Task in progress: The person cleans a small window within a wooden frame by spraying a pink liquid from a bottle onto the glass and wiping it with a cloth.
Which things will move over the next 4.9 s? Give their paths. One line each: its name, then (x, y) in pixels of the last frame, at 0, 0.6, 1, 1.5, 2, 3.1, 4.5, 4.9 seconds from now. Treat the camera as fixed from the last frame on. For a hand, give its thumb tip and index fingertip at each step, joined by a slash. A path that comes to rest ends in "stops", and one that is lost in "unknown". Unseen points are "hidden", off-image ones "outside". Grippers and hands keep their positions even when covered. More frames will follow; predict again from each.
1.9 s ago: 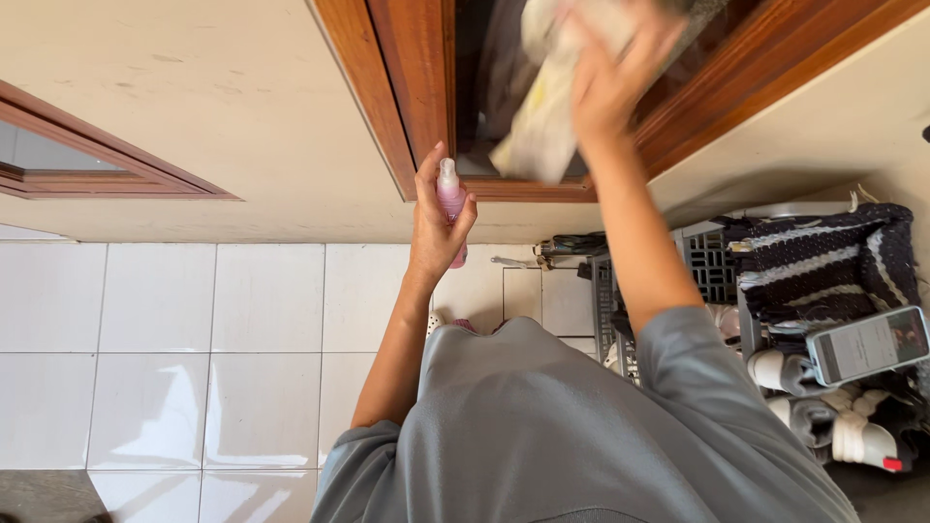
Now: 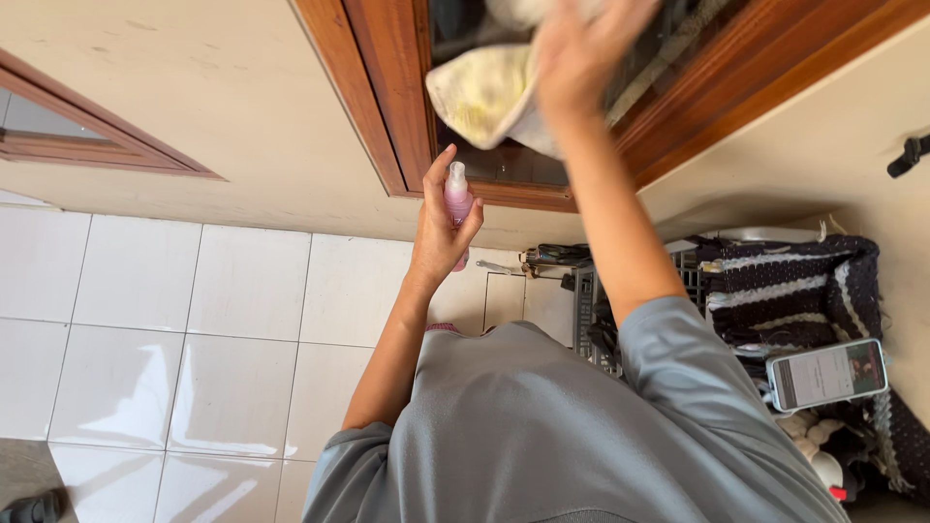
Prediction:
pink spray bottle: (459, 209) (433, 236) (442, 251) (432, 257) (380, 252) (305, 215) (362, 236) (390, 235)
cream cloth with yellow stains: (509, 80) (513, 133) (560, 97) (565, 123) (445, 140) (436, 177) (429, 165) (610, 128)
left hand: (477, 200)/(448, 146) (449, 223)/(409, 178) (459, 239)/(420, 193) (449, 245)/(407, 201) (399, 243)/(359, 196) (324, 222)/(307, 167) (384, 233)/(360, 178) (412, 232)/(383, 179)
right hand: (525, 28)/outside (504, 125)/(501, 112) (592, 81)/(578, 53) (581, 123)/(578, 94) (441, 151)/(425, 134) (466, 156)/(484, 161) (462, 149)/(497, 156) (583, 116)/(626, 113)

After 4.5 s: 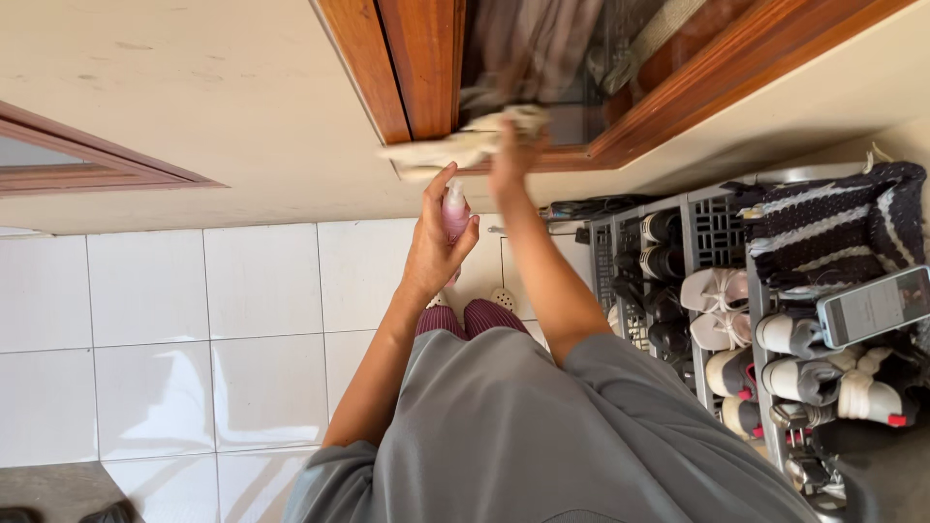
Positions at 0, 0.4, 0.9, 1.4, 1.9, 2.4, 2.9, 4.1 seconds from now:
pink spray bottle: (455, 224) (487, 219) (527, 225) (547, 226) (527, 243) (374, 293) (65, 360) outside
cream cloth with yellow stains: (477, 141) (697, 78) (558, 137) (602, 53) (552, 146) (435, 196) (249, 248) (107, 235)
left hand: (476, 217)/(450, 162) (507, 213)/(477, 160) (545, 217)/(514, 166) (563, 213)/(531, 166) (538, 229)/(498, 188) (381, 268)/(325, 241) (66, 332)/outside outside
right hand: (514, 119)/(547, 123) (667, 67)/(714, 59) (541, 153)/(517, 143) (607, 18)/outside (543, 154)/(525, 138) (449, 173)/(446, 144) (260, 213)/(254, 185) (108, 209)/(100, 186)

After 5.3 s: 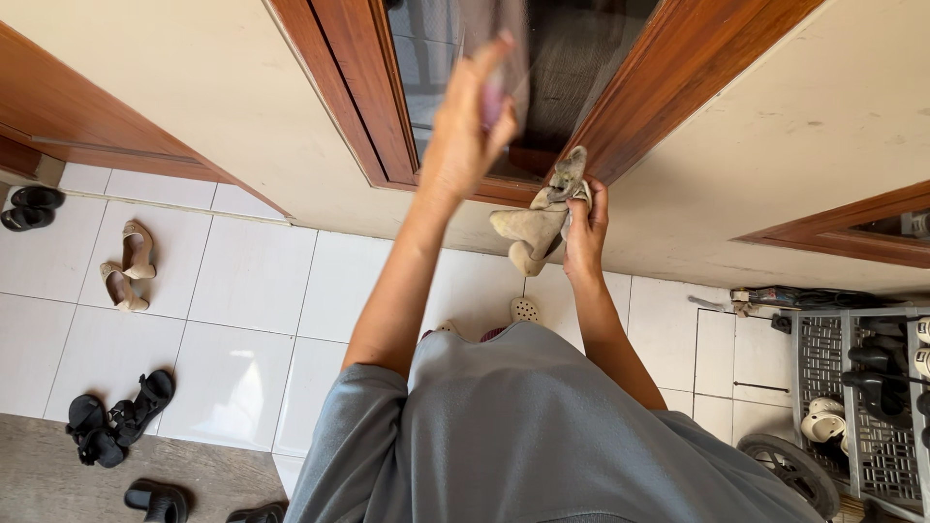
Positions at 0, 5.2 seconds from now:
pink spray bottle: (494, 99) (466, 151)
left hand: (507, 102)/(504, 42) (486, 142)/(456, 85)

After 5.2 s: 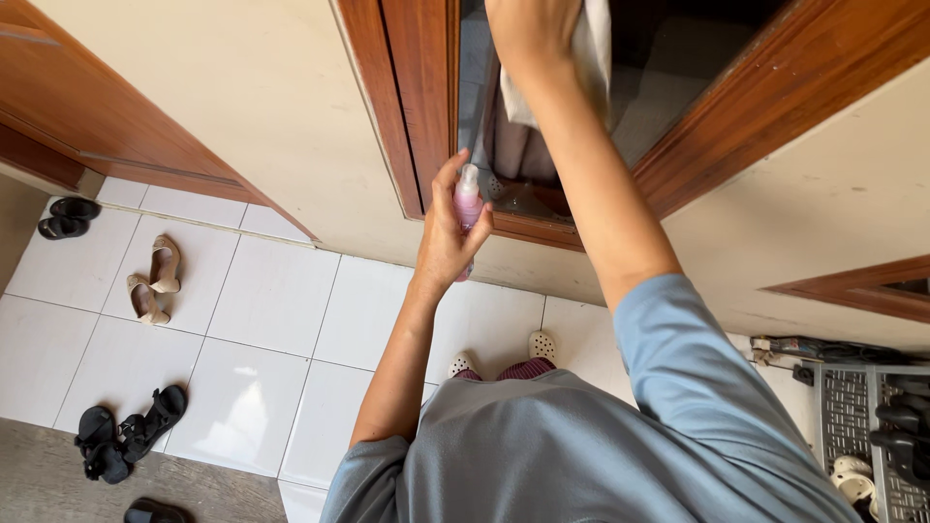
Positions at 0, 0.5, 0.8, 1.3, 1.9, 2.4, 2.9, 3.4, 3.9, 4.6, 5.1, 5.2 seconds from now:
pink spray bottle: (468, 212) (469, 208) (465, 207) (464, 204) (452, 210) (442, 215) (449, 233) (461, 240) (474, 223) (478, 229) (474, 230) (469, 231)
cream cloth with yellow stains: hidden (533, 141) (543, 158) (560, 185) (580, 76) (509, 120) (493, 143) (536, 195) (629, 132) (597, 192) (586, 197) (573, 211)
left hand: (489, 202)/(459, 151) (488, 202)/(461, 148) (485, 200)/(458, 146) (484, 200)/(458, 146) (470, 202)/(438, 151) (461, 203)/(423, 155) (464, 220)/(429, 175) (474, 232)/(446, 186) (491, 215)/(463, 166) (494, 220)/(470, 172) (489, 222)/(463, 173) (484, 222)/(458, 174)

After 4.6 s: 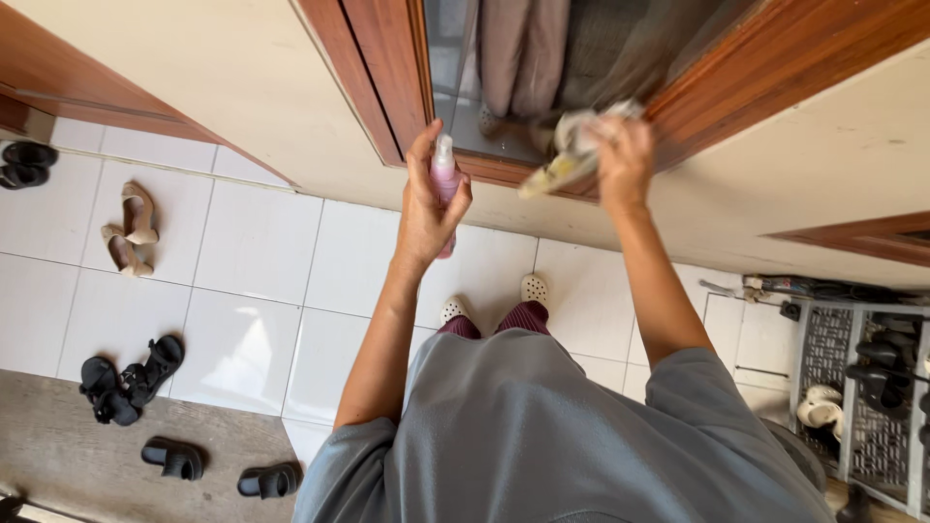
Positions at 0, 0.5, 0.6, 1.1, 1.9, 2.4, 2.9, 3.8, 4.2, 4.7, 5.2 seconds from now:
pink spray bottle: (445, 189) (439, 190) (435, 191) (380, 218) (403, 216) (409, 205) (414, 201) (432, 186) (469, 170) (524, 95) (542, 87)
cream cloth with yellow stains: (581, 144) (572, 150) (559, 165) (439, 146) (547, 163) (518, 143) (571, 129) (619, 78) (540, 187) (577, 213) (579, 205)
left hand: (462, 178)/(434, 124) (456, 180)/(424, 126) (451, 181)/(419, 127) (401, 206)/(356, 159) (422, 205)/(385, 156) (428, 194)/(392, 143) (432, 187)/(393, 137) (452, 175)/(420, 121) (490, 160)/(470, 108) (543, 92)/(532, 33) (564, 78)/(567, 28)
right hand: (597, 138)/(581, 131) (564, 155)/(572, 137) (557, 162)/(571, 147) (443, 134)/(466, 125) (529, 150)/(542, 148) (556, 138)/(582, 131) (501, 104)/(487, 88) (672, 16)/outside (568, 185)/(558, 166) (598, 209)/(589, 184) (602, 194)/(595, 169)

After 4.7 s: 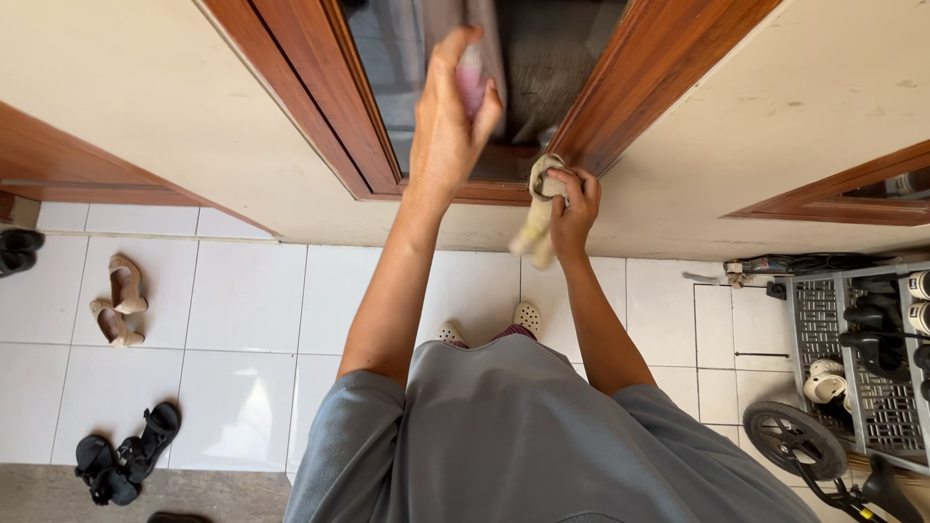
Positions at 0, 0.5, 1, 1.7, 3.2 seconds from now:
pink spray bottle: (471, 87) (486, 75) (513, 76) (413, 187) (385, 200)
cream cloth with yellow stains: (543, 203) (544, 193) (567, 132) (521, 93) (485, 28)
left hand: (489, 83)/(469, 26) (506, 66)/(499, 15) (533, 75)/(529, 17) (431, 175)/(397, 127) (399, 184)/(357, 141)
right hand: (563, 197)/(551, 173) (564, 180)/(553, 156) (598, 111)/(595, 87) (484, 95)/(471, 84) (399, 13)/outside

